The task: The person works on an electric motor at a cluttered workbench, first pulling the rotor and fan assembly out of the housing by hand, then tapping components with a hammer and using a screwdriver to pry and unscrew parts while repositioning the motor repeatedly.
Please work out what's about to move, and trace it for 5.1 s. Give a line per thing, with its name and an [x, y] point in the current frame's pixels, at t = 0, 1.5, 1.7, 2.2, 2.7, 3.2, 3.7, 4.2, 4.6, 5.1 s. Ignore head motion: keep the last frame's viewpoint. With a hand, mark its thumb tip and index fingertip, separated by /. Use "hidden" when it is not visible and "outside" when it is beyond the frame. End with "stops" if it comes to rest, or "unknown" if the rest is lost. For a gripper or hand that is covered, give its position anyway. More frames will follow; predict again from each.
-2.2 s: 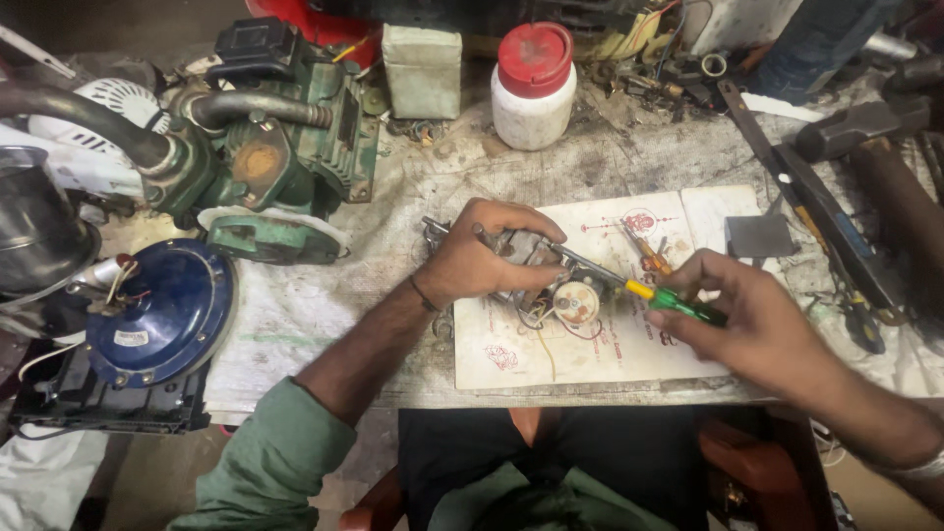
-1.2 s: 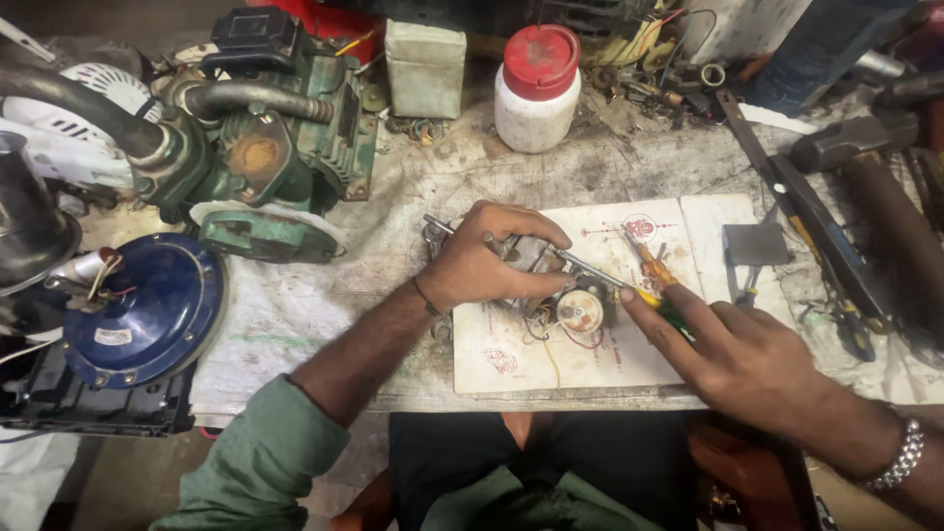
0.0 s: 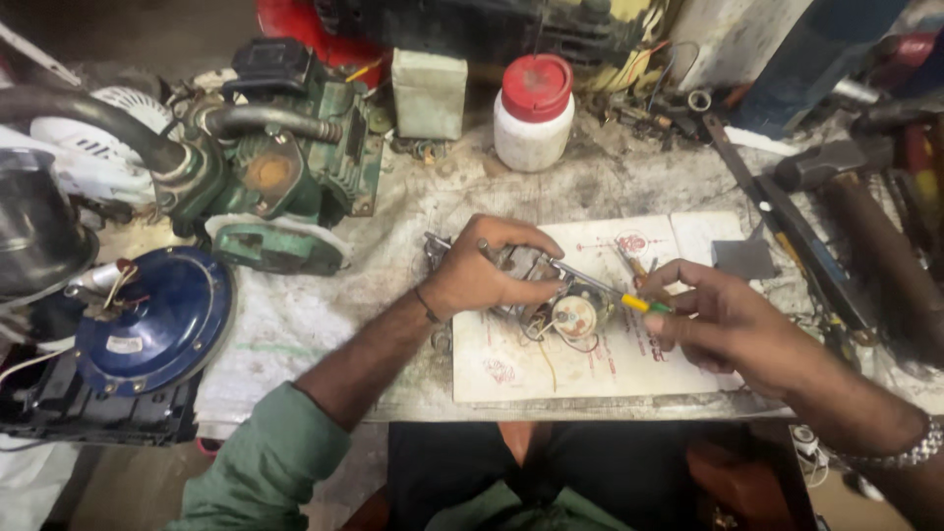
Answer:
green-handled screwdriver: [643, 305] [641, 302] [637, 297] [657, 293] [706, 298] [703, 266] [674, 285] [740, 304] [620, 337] [602, 329]
orange-handled screwdriver: [637, 271] [637, 271] [637, 271] [637, 271] [637, 271] [678, 238] [685, 249] stops
long thin bolt: hidden hidden hidden hidden hidden [662, 277] [664, 289] [667, 302] [571, 299] [563, 307]
left hand: [553, 292]/[556, 260] [552, 295]/[551, 246] [550, 304]/[531, 248] [551, 309]/[535, 253] [494, 347]/[500, 245] [507, 345]/[508, 244] [531, 323]/[503, 219] [578, 293]/[521, 241] [576, 270]/[520, 238] [579, 270]/[522, 237]
right hand: [649, 323]/[639, 303] [648, 339]/[649, 310] [672, 335]/[635, 303] [695, 298]/[674, 296] [671, 326]/[686, 307] [683, 290]/[697, 277] [671, 302]/[678, 286] [698, 314]/[697, 298] [593, 328]/[599, 308] [577, 322]/[582, 300]

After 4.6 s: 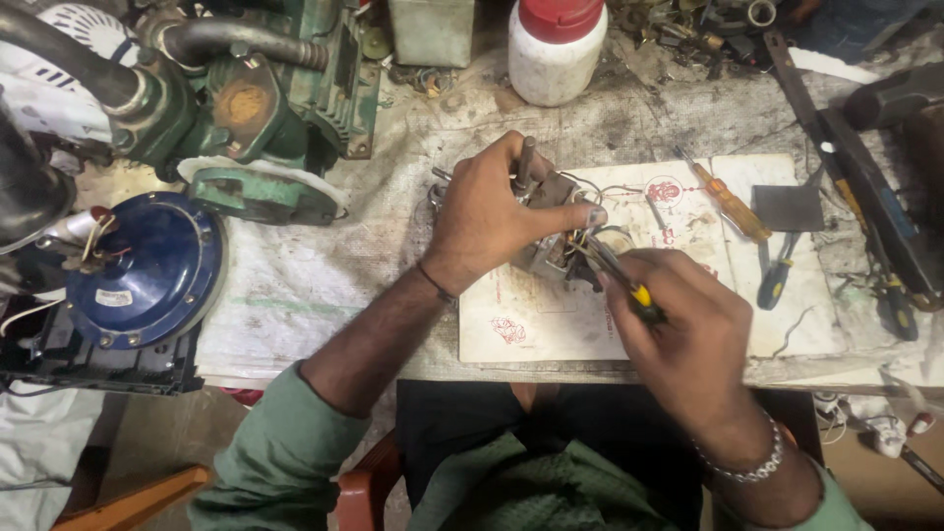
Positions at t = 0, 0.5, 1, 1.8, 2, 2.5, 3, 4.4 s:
green-handled screwdriver: [639, 294] [620, 285] [625, 283] [595, 272] [572, 276] [566, 268] [558, 267] [645, 301]
left hand: [594, 219]/[534, 183] [598, 220]/[536, 182] [597, 218]/[539, 180] [595, 215]/[535, 182] [593, 217]/[531, 183] [588, 214]/[523, 184] [545, 287]/[506, 198] [541, 263]/[555, 250]
right hand: [609, 284]/[618, 262] [592, 277]/[599, 253] [594, 273]/[603, 250] [584, 281]/[582, 255] [571, 287]/[564, 255] [574, 282]/[560, 246] [561, 281]/[561, 249] [663, 339]/[658, 297]

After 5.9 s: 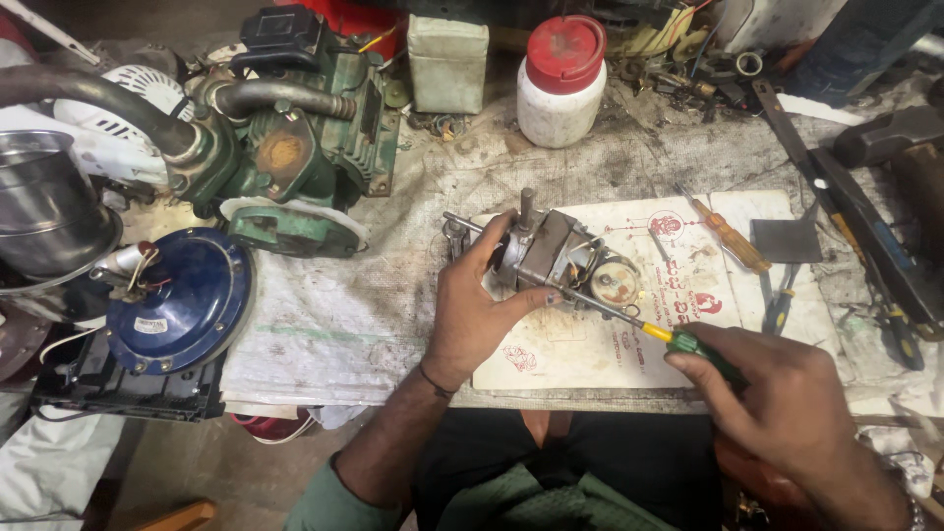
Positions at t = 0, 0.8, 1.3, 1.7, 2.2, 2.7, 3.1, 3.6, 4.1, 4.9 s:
green-handled screwdriver: [658, 333] [652, 342] [659, 341] [658, 342] [660, 338] [658, 333] [668, 333] [735, 288] stops
flat metal file: [870, 229] [870, 229] [870, 229] [870, 229] [870, 229] [870, 229] [870, 229] [870, 229] [876, 189] [737, 329]
left hand: [554, 300]/[512, 212] [565, 318]/[524, 215] [560, 314]/[525, 215] [558, 315]/[526, 216] [568, 313]/[527, 215] [571, 317]/[526, 221] [565, 319]/[520, 216] [564, 304]/[510, 235] [589, 284]/[522, 224] [589, 293]/[522, 222]
right hand: [678, 364]/[687, 328] [676, 385]/[649, 342] [680, 375]/[669, 337] [685, 370]/[687, 334] [684, 352]/[675, 329] [694, 365]/[663, 330] [690, 357]/[676, 324] [823, 273]/[837, 234] [886, 253]/[884, 244] [664, 355]/[664, 337]

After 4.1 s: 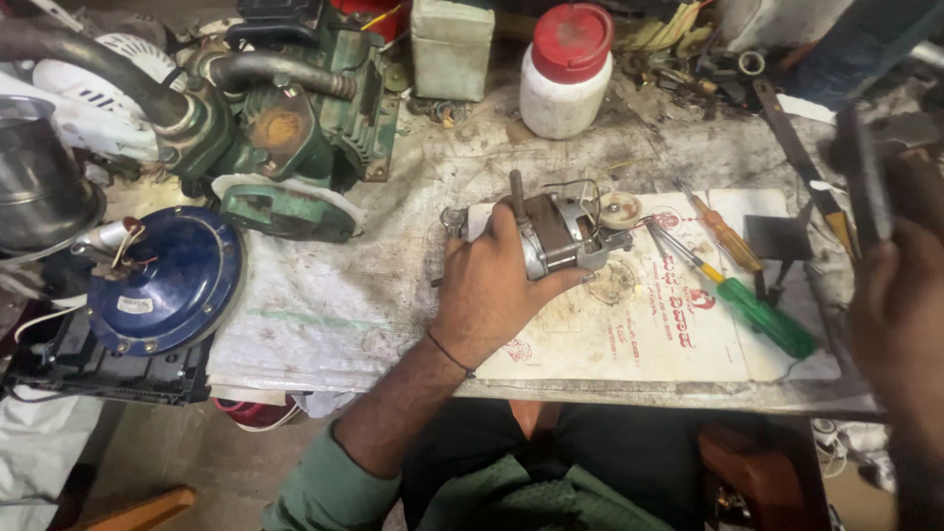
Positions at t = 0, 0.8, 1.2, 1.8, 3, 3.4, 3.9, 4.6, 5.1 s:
small grey electric motor: [552, 236] [559, 243] [554, 245] [553, 250] [554, 257] [556, 254] stops
green-handled screwdriver: [729, 288] [729, 288] [729, 288] [732, 285] [653, 335] [654, 337] [652, 337] [649, 338] [645, 323]
flat metal file: [870, 192] [729, 323] [739, 223] [800, 236] stops
left hand: [584, 278]/[519, 215] [583, 287]/[519, 214] [559, 307]/[510, 202] [567, 302]/[546, 188] [577, 319]/[546, 204] [573, 311]/[540, 214] [578, 308]/[536, 207] [579, 303]/[541, 205] [582, 294]/[534, 204]
right hand: [871, 257]/[869, 248] [654, 350]/[656, 333] [746, 293]/[764, 249] [753, 329]/[768, 287] [689, 383]/[668, 345] [683, 380]/[673, 332] [685, 369]/[667, 335] [678, 341]/[659, 321] [683, 361]/[655, 316]

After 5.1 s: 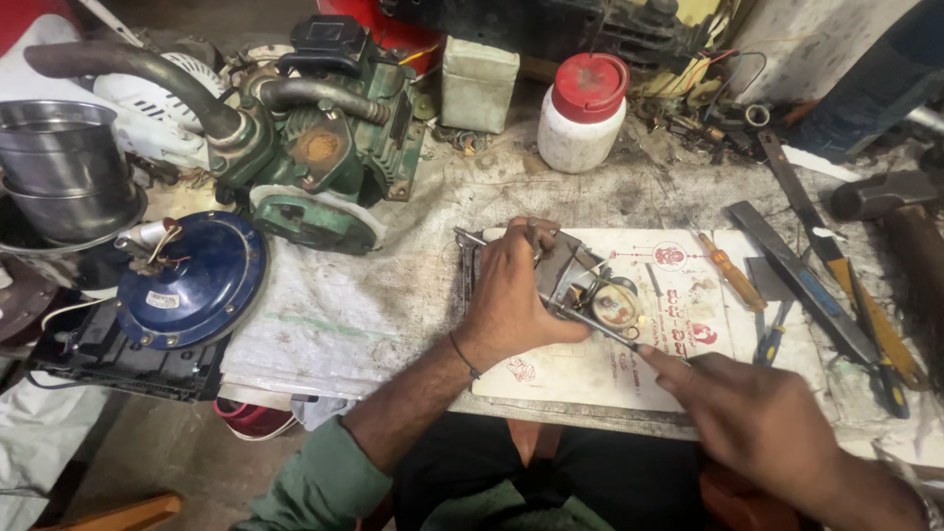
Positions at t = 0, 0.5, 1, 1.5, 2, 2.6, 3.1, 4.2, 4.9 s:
small grey electric motor: [563, 274] [565, 276] [559, 267] [562, 270] [565, 272] [563, 272] [560, 276] [573, 257] [582, 262]
green-handled screwdriver: [649, 355] [652, 355] [648, 351] [648, 360] [650, 356] [670, 363] [791, 349] [723, 306] [680, 306]
left hand: [588, 323]/[546, 233] [588, 326]/[550, 238] [584, 316]/[541, 225] [579, 323]/[545, 233] [582, 325]/[544, 235] [579, 332]/[522, 209] [572, 330]/[532, 211] [597, 301]/[566, 186] [557, 312]/[582, 206]
right hand: [685, 398]/[659, 349] [689, 397]/[665, 354] [670, 355]/[650, 343] [675, 410]/[637, 368] [692, 408]/[641, 360] [686, 394]/[666, 355] [785, 384]/[808, 341] [730, 342]/[746, 291] [670, 316]/[679, 299]

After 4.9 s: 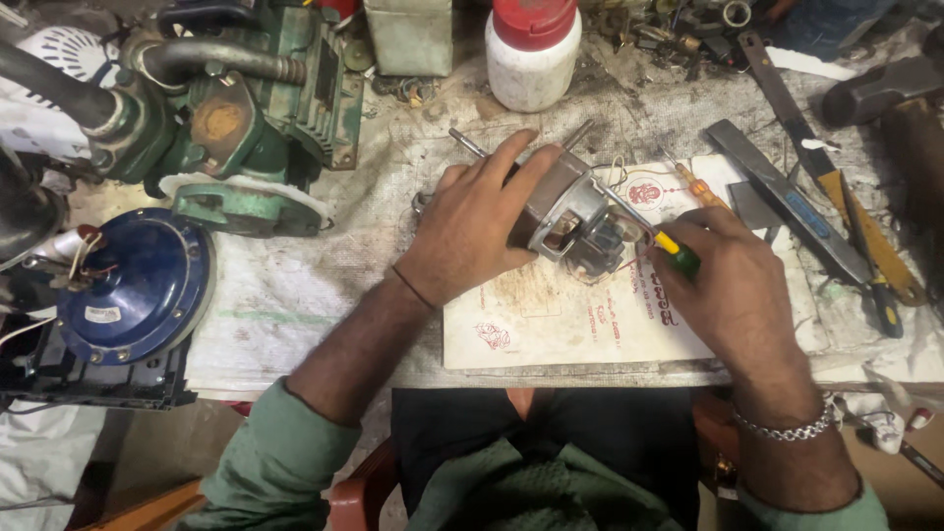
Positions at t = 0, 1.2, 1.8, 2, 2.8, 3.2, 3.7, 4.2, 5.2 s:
small grey electric motor: [558, 209] [561, 224] [566, 221] [566, 221] [561, 239] [550, 242] [538, 248] stops
green-handled screwdriver: [665, 242] [717, 225] [669, 228] [669, 228] [623, 213] [601, 210] [684, 256] [666, 277] [655, 272]
long thin bolt: hidden [642, 214] [619, 217] [614, 217] [574, 207] hidden hidden hidden hidden
left hand: [537, 265]/[550, 147] [593, 218]/[594, 158] [581, 242]/[576, 160] [585, 241]/[577, 161] [580, 275]/[561, 182] [587, 268]/[593, 212] [571, 211]/[573, 208] [569, 209]/[574, 209] [553, 202]/[567, 206]
right hand: [655, 254]/[664, 235] [667, 240]/[674, 218] [634, 241]/[636, 220] [630, 236]/[647, 243] [589, 231]/[617, 229] [577, 224]/[591, 214] [698, 294]/[711, 250] [675, 313]/[683, 272] [673, 285]/[668, 258]

